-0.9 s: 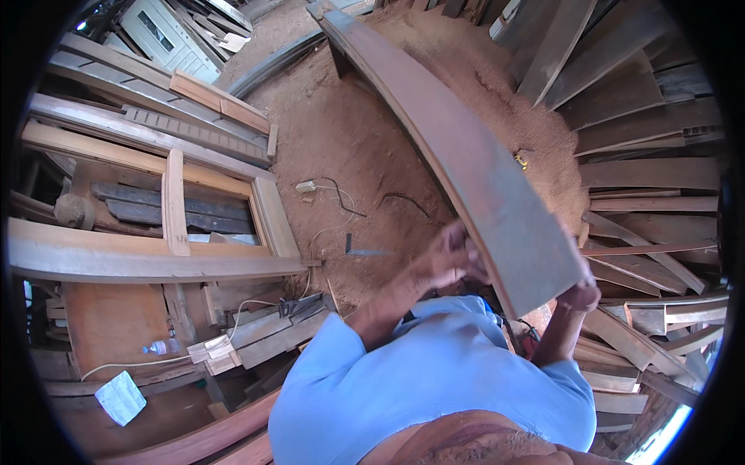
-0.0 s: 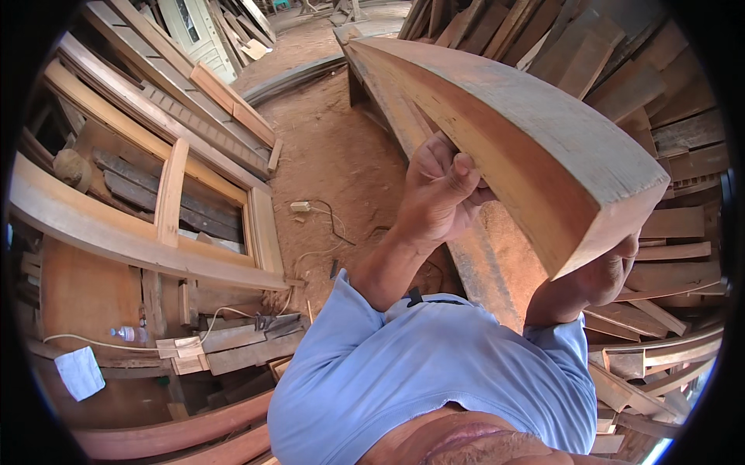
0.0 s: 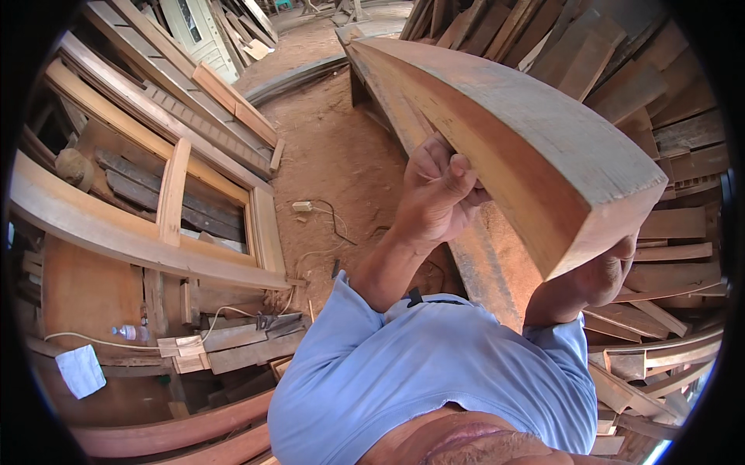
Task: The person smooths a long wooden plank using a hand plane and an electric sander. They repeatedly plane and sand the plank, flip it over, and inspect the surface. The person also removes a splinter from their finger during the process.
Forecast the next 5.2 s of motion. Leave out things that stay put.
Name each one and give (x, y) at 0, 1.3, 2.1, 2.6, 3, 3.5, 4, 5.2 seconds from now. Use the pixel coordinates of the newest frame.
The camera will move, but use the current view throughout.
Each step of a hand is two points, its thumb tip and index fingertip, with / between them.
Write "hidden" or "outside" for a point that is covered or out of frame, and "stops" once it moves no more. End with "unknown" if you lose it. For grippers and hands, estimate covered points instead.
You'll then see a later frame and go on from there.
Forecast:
long wooden plank: (530, 134) (411, 175) (515, 111) (476, 166) (438, 182) (443, 191) stops
red electric hand planer: (519, 363) (519, 363) (519, 363) (519, 363) (519, 363) (519, 363) (539, 337) (441, 139)
left hand: (453, 165)/(475, 135) (401, 205)/(409, 157) (506, 157)/(522, 127) (518, 253)/(524, 264) (479, 291)/(467, 294) (468, 318)/(463, 316) (462, 373)/(476, 368) (452, 253)/(441, 245)
right hand: (627, 254)/(599, 177) (546, 308)/(527, 158) (615, 228)/(625, 193) (573, 297)/(557, 282) (507, 310)/(515, 311) (532, 389)/(538, 391) (550, 353)/(540, 348) (433, 138)/(436, 150)

